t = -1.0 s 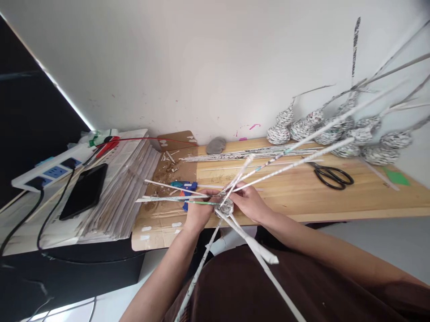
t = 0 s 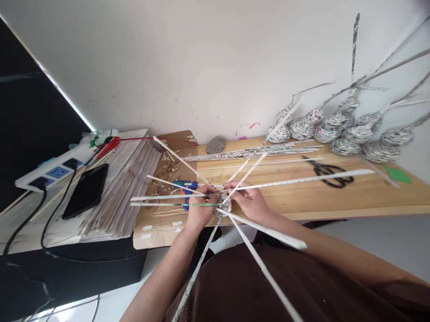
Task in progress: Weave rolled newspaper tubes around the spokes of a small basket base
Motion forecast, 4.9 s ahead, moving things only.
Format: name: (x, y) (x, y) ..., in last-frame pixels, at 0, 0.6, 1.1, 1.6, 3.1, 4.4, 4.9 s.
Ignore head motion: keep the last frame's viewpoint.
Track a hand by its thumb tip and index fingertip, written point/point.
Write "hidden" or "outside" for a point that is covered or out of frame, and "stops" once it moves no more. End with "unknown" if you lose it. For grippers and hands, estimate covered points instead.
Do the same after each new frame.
right hand: (228, 190)/(225, 189) (224, 198)/(221, 191) (219, 197)/(213, 201) (221, 206)/(203, 193) (226, 190)/(227, 184) (231, 193)/(232, 175) (226, 191)/(229, 194)

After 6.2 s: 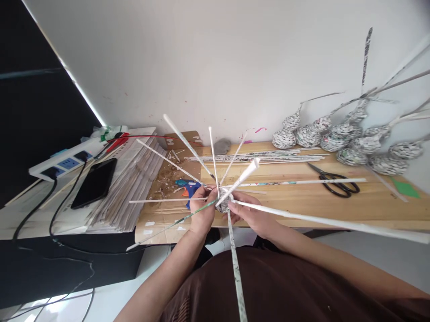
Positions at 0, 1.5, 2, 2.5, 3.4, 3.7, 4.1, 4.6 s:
woven newspaper basket base with spokes: (224, 200) (226, 203) (224, 207) (222, 209) (223, 203) (224, 205) (227, 208) (228, 215)
left hand: (218, 188)/(217, 189) (224, 193)/(223, 191) (220, 194)/(221, 194) (218, 197)/(219, 196) (218, 193)/(218, 192) (218, 195)/(219, 194) (223, 213)/(222, 200) (223, 209)/(224, 206)
right hand: (229, 204)/(221, 195) (228, 200)/(218, 198) (231, 201)/(225, 198) (219, 201)/(221, 197) (226, 192)/(229, 193) (223, 194)/(223, 193) (225, 195)/(229, 196) (226, 202)/(230, 203)

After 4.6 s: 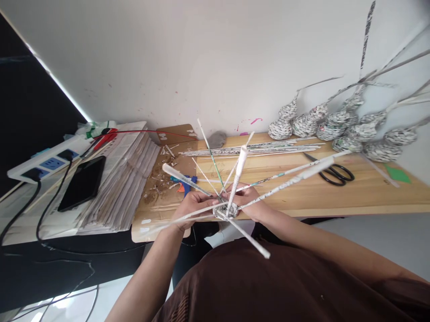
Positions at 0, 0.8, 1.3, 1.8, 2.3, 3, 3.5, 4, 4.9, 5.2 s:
woven newspaper basket base with spokes: (225, 208) (221, 204) (218, 205) (217, 204) (222, 207) (222, 201) (223, 199) (225, 196) (223, 200) (222, 200)
left hand: (220, 204)/(221, 200) (217, 195)/(213, 194) (214, 195)/(215, 195) (214, 195)/(214, 194) (217, 197)/(217, 195) (219, 191)/(217, 192) (220, 189)/(218, 185) (220, 187)/(219, 186) (221, 194)/(220, 190) (222, 192)/(219, 189)
right hand: (223, 196)/(227, 197) (226, 194)/(226, 197) (221, 208)/(216, 211) (223, 202)/(233, 207) (220, 198)/(229, 205) (224, 192)/(217, 180) (231, 182)/(231, 183) (233, 189)/(229, 178) (225, 185)/(233, 191) (225, 186)/(227, 190)

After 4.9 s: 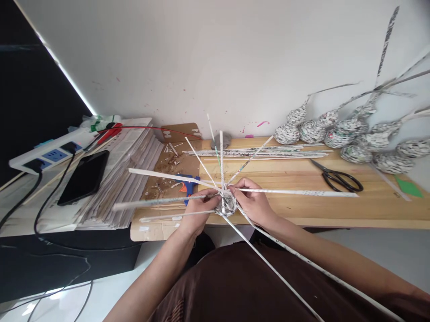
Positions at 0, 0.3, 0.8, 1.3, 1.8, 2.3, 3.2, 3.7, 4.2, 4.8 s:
left hand: (225, 196)/(223, 192) (226, 194)/(223, 191) (224, 192)/(225, 189) (222, 192)/(224, 191) (222, 193)/(227, 192) (225, 195)/(227, 194) (239, 213)/(231, 177) (222, 201)/(227, 196) (223, 197)/(228, 191) (225, 195)/(230, 192)
right hand: (230, 188)/(237, 194) (230, 189)/(231, 193) (232, 190)/(231, 191) (233, 192)/(230, 193) (232, 191)/(228, 194) (233, 189)/(233, 195) (232, 191)/(235, 194) (232, 191)/(230, 194) stops

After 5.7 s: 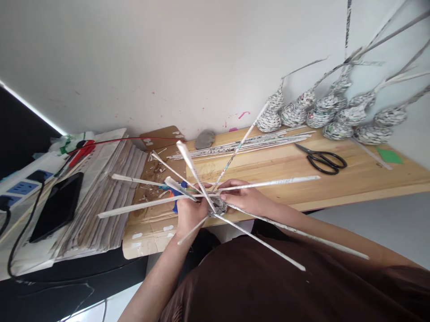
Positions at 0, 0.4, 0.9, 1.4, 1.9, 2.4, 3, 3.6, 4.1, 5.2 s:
left hand: (207, 195)/(209, 187) (205, 192)/(206, 188) (207, 193)/(210, 192) (213, 195)/(212, 192) (211, 195)/(213, 189) (214, 195)/(216, 188) (215, 193)/(217, 191) (210, 198)/(211, 189) (181, 190)/(188, 173) (221, 201)/(212, 186)
right hand: (219, 197)/(217, 194) (223, 196)/(216, 191) (216, 192)/(216, 190) (218, 186)/(222, 193) (219, 189)/(220, 188) (221, 188)/(223, 187) (218, 192)/(219, 191) (219, 189)/(224, 191) (218, 190)/(223, 194) (214, 201)/(220, 200)

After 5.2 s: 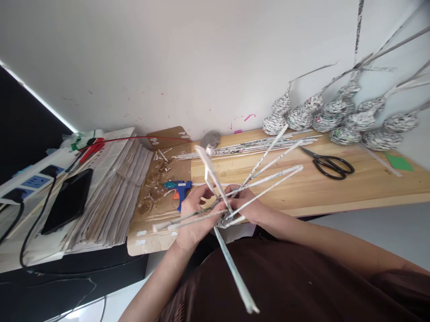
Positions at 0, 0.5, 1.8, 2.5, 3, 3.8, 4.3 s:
woven newspaper basket base with spokes: (223, 214) (226, 217) (222, 205) stops
left hand: (226, 201)/(218, 186) (225, 198)/(218, 190) (215, 196)/(215, 196) (213, 195)/(212, 196) (214, 195)/(213, 195) (214, 194)/(215, 192) (213, 193)/(216, 191)
right hand: (219, 202)/(225, 201) (219, 202)/(225, 202) (223, 202)/(224, 197) (230, 191)/(223, 192) (226, 184)/(226, 189) (226, 193)/(222, 189) (228, 195)/(225, 193)

